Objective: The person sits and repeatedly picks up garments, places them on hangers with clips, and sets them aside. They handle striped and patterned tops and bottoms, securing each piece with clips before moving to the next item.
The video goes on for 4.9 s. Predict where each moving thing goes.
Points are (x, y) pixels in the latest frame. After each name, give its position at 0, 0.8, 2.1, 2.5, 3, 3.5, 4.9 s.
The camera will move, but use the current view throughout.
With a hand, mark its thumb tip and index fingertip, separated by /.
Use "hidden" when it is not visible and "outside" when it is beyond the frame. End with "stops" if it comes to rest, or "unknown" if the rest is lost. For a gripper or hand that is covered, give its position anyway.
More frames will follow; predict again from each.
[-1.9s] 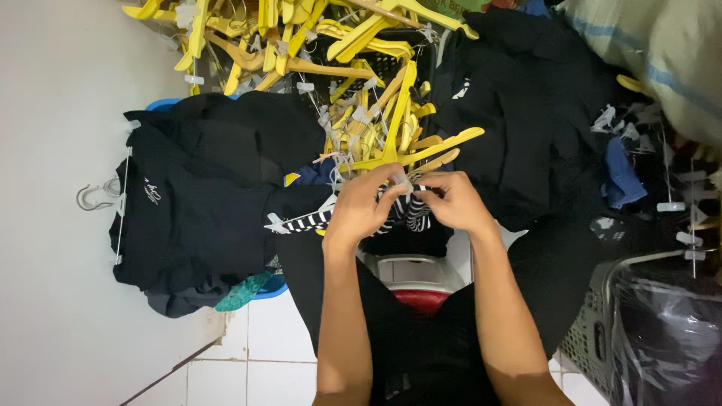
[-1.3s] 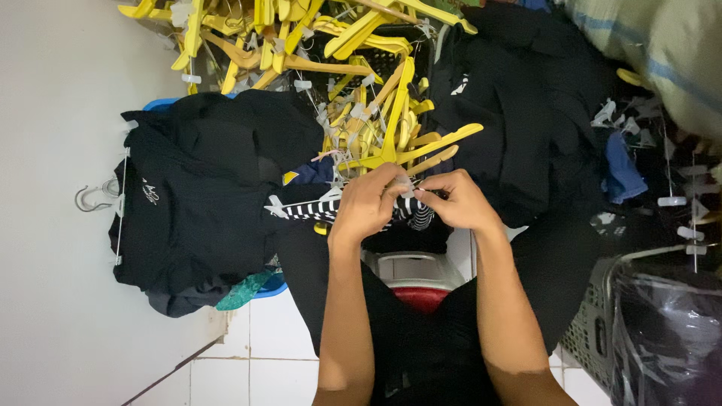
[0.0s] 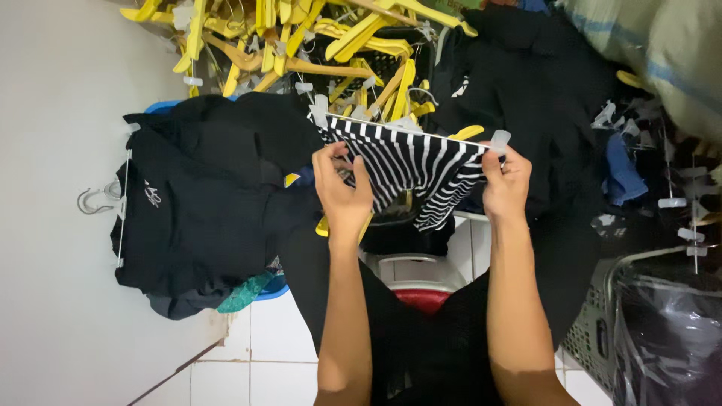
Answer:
black-and-white striped garment: (408, 169) (391, 198) (179, 172) (183, 182) (198, 182) (192, 205) (198, 177)
metal clip hanger with white clips: (406, 126) (396, 175) (144, 170) (136, 211) (136, 193) stops
yellow wooden hanger: (399, 111) (399, 111) (399, 111) (399, 111) (399, 111) (399, 111) (372, 156)
left hand: (360, 161)/(345, 146) (339, 162)/(328, 167) (148, 256)/(129, 261) (177, 258)/(161, 260) (172, 255)/(152, 261) (217, 226)/(204, 223) (344, 180)/(353, 175)
right hand: (487, 153)/(477, 151) (454, 211)/(449, 205) (120, 255)/(101, 207) (235, 231)/(228, 199) (217, 267)/(214, 252) (260, 222)/(253, 199) (387, 184)/(393, 177)

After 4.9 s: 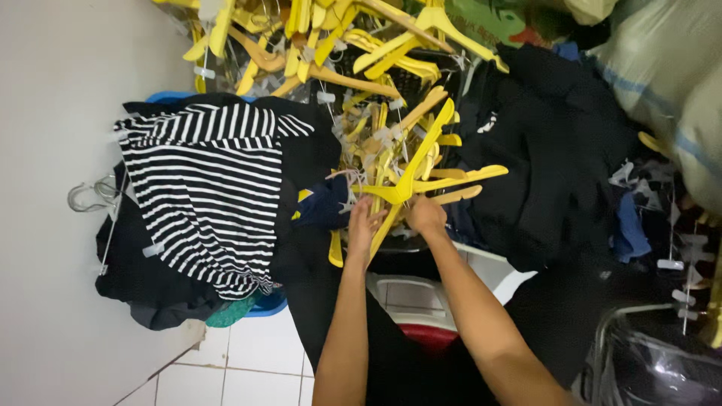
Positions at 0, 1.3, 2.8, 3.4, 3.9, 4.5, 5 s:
yellow wooden hanger: (402, 191) (411, 202) (355, 140) (373, 136) stops
metal clip hanger with white clips: hidden hidden (405, 180) (409, 194) (406, 210) (400, 205) (428, 191)
left hand: (362, 204)/(368, 197) (369, 204)/(371, 194) (399, 202)/(380, 179) (410, 208)/(396, 187) (398, 200)/(388, 178) (405, 203)/(386, 183) (396, 201)/(381, 183)
right hand: (403, 212)/(408, 204) (418, 221)/(442, 183) (463, 213)/(448, 209) (490, 229)/(475, 230) (430, 256)/(416, 242) (410, 219)/(403, 223) (423, 195)/(420, 192)

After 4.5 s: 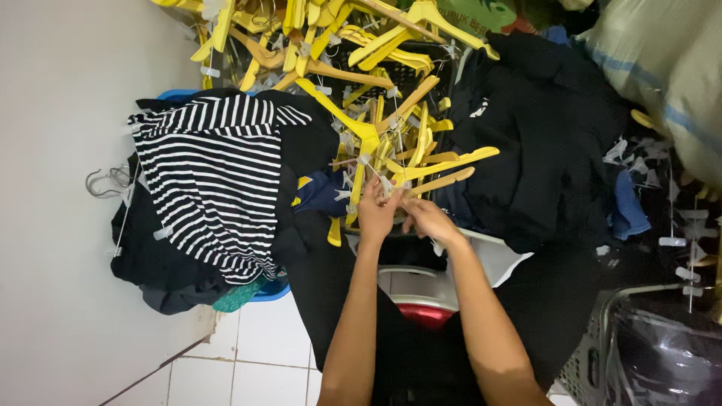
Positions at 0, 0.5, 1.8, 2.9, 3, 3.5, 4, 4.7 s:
metal clip hanger with white clips: (395, 194) (420, 178) (549, 186) (537, 175) (526, 178) (501, 171) (490, 179) (499, 175)
black shorts: hidden (497, 184) (497, 184) (468, 182) (448, 178) (427, 171) (417, 201) (422, 182)
left hand: (398, 190)/(381, 172) (390, 188)/(375, 172) (498, 182)/(489, 165) (457, 157)/(463, 162) (441, 150)/(461, 156) (430, 188)/(418, 154) (424, 193)/(433, 175) (423, 177)/(408, 171)
right hand: (405, 207)/(399, 212) (416, 182)/(414, 180) (538, 186)/(546, 180) (502, 180)/(502, 169) (492, 187)/(490, 171) (491, 177)/(495, 149) (468, 188)/(471, 157) (474, 178)/(483, 174)

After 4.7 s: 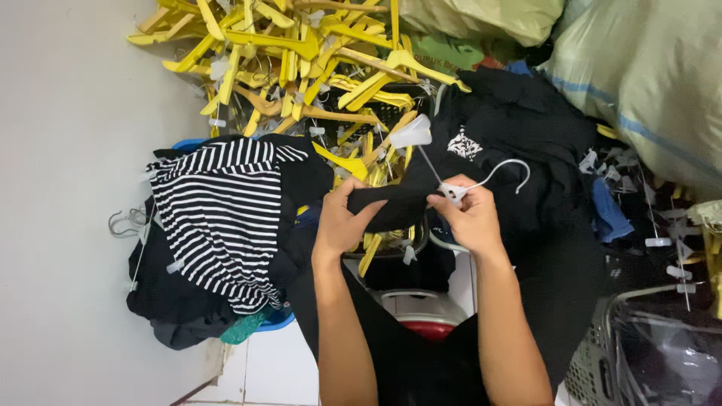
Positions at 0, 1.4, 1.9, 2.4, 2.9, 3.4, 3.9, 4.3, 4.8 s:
metal clip hanger with white clips: (451, 193) (463, 204) (451, 199) (480, 182) (449, 204) (465, 197) (471, 196) (483, 191) (460, 202)
black shorts: (395, 209) (418, 234) (411, 227) (425, 207) (410, 237) (408, 226) (407, 224) (413, 228) (406, 226)
left hand: (382, 201)/(369, 197) (405, 223)/(403, 206) (410, 230)/(398, 208) (393, 222)/(384, 204) (391, 229)/(385, 210) (384, 209)/(369, 209) (366, 199)/(364, 195) (370, 208)/(361, 184) (358, 193)/(352, 195)
right hand: (431, 198)/(437, 193) (454, 218)/(454, 211) (428, 207)/(429, 199) (454, 192)/(461, 170) (432, 215)/(429, 206) (446, 205)/(444, 195) (454, 202)/(451, 193) (464, 196)/(461, 189) (452, 204)/(446, 197)

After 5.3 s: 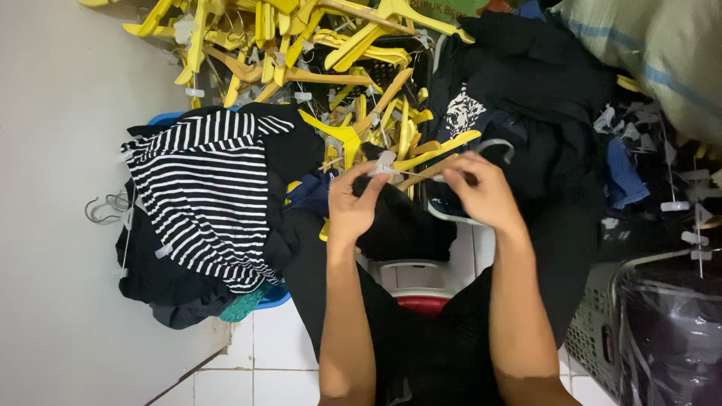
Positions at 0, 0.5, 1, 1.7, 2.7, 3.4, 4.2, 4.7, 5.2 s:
metal clip hanger with white clips: (442, 176) (435, 199) (437, 181) (462, 180) (444, 174) (457, 161) (401, 153) (396, 152) (402, 153)
black shorts: (397, 220) (398, 222) (398, 217) (401, 217) (402, 213) (394, 200) (386, 211) (399, 206) (399, 198)
left hand: (385, 175)/(379, 164) (400, 185)/(400, 176) (394, 191)/(388, 183) (386, 191)/(385, 182) (393, 179)/(392, 166) (361, 172)/(370, 169) (316, 163)/(325, 156) (310, 167)/(315, 157) (319, 168)/(325, 158)
right hand: (443, 175)/(439, 169) (402, 187)/(400, 161) (426, 166)/(414, 146) (421, 181)/(419, 174) (411, 184)/(408, 167) (413, 172)/(446, 137) (441, 197)/(432, 180) (458, 197)/(453, 171) (483, 151)/(480, 142)

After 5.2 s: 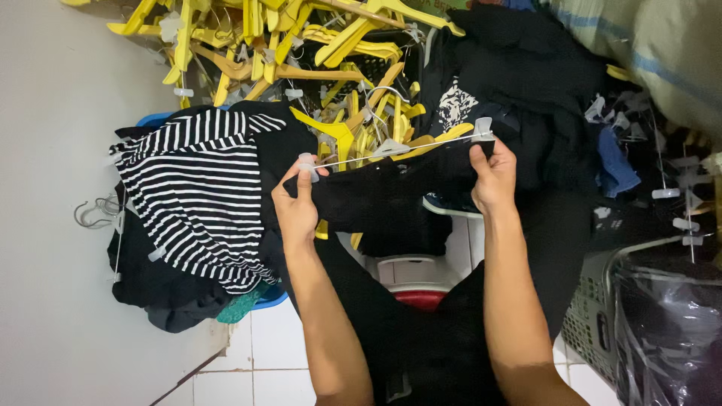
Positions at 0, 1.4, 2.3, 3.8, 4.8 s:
metal clip hanger with white clips: (390, 149) (388, 155) (349, 187) (338, 198) (422, 133)
black shorts: (389, 194) (400, 193) (399, 218) (398, 220) (419, 171)
left hand: (307, 167)/(313, 157) (328, 173)/(320, 165) (430, 166)/(422, 134) (412, 163)/(408, 151) (359, 164)/(320, 136)
right hand: (470, 143)/(468, 135) (470, 145)/(470, 137) (426, 165)/(424, 156) (422, 163)/(422, 156) (517, 138)/(505, 130)

